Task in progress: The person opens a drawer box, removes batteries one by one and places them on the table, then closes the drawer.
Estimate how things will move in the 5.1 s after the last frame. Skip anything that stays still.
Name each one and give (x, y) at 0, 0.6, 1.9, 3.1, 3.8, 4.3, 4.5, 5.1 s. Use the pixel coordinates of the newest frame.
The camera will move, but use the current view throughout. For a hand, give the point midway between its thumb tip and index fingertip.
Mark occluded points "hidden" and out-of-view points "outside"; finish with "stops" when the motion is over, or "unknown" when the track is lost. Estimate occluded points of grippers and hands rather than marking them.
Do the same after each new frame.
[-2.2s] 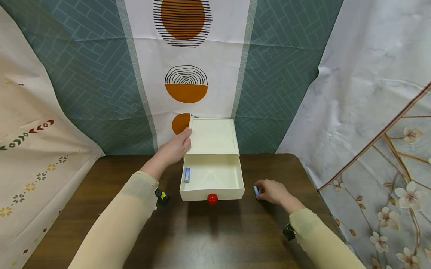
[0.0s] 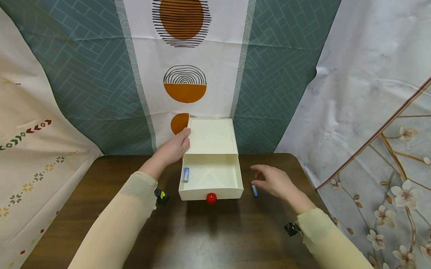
right hand: (249, 176) (247, 169) (230, 167) (208, 171) (195, 174) (190, 175) (188, 174) (185, 176)

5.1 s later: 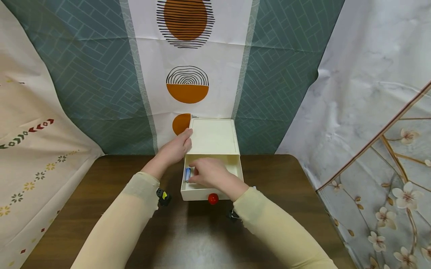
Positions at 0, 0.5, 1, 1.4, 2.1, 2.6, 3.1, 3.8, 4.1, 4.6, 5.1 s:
light blue battery: (188, 174) (188, 174) (188, 174) (188, 175) (188, 174) (190, 174) (192, 172) (198, 168) (202, 167) (208, 165) (214, 164)
right hand: (187, 177) (187, 179) (187, 179) (187, 179) (188, 180) (189, 180) (191, 177) (196, 172) (200, 171) (206, 170) (212, 168)

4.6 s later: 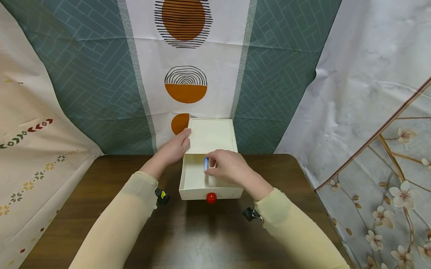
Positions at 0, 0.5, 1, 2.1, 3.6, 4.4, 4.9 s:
light blue battery: (206, 164) (212, 163) (219, 162) (239, 158) (257, 166) (263, 171) (266, 175)
right hand: (204, 169) (210, 167) (217, 167) (236, 161) (256, 167) (261, 172) (264, 177)

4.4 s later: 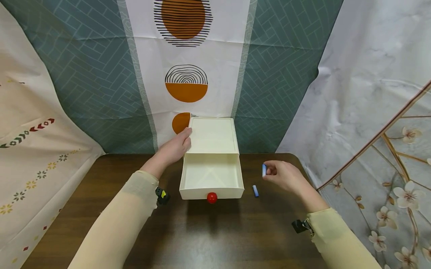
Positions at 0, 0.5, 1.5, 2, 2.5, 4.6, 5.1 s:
light blue battery: (264, 170) (267, 175) (269, 181) (268, 185) (264, 188) (261, 189) (261, 189)
right hand: (262, 172) (265, 177) (267, 182) (266, 187) (264, 190) (259, 189) (260, 188)

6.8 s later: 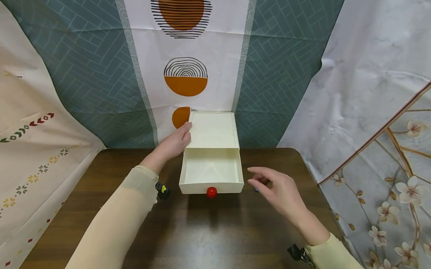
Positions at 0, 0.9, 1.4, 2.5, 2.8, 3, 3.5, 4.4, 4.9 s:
cream drawer with red knob: (211, 173) (211, 173) (211, 173) (212, 172) (212, 172) (211, 172) (210, 170) (211, 168) (211, 163)
right hand: (247, 178) (226, 192) (215, 196) (211, 195) (211, 195) (211, 195) (210, 189) (209, 184) (209, 176)

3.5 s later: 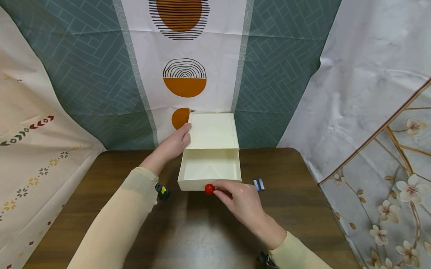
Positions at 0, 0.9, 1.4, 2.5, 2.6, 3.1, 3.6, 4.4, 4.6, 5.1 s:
cream drawer with red knob: (210, 170) (211, 168) (211, 163) (211, 157) stops
right hand: (210, 190) (209, 185) (209, 177) (209, 162) (209, 161) (210, 158) (212, 157) (212, 159) (216, 162) (217, 167)

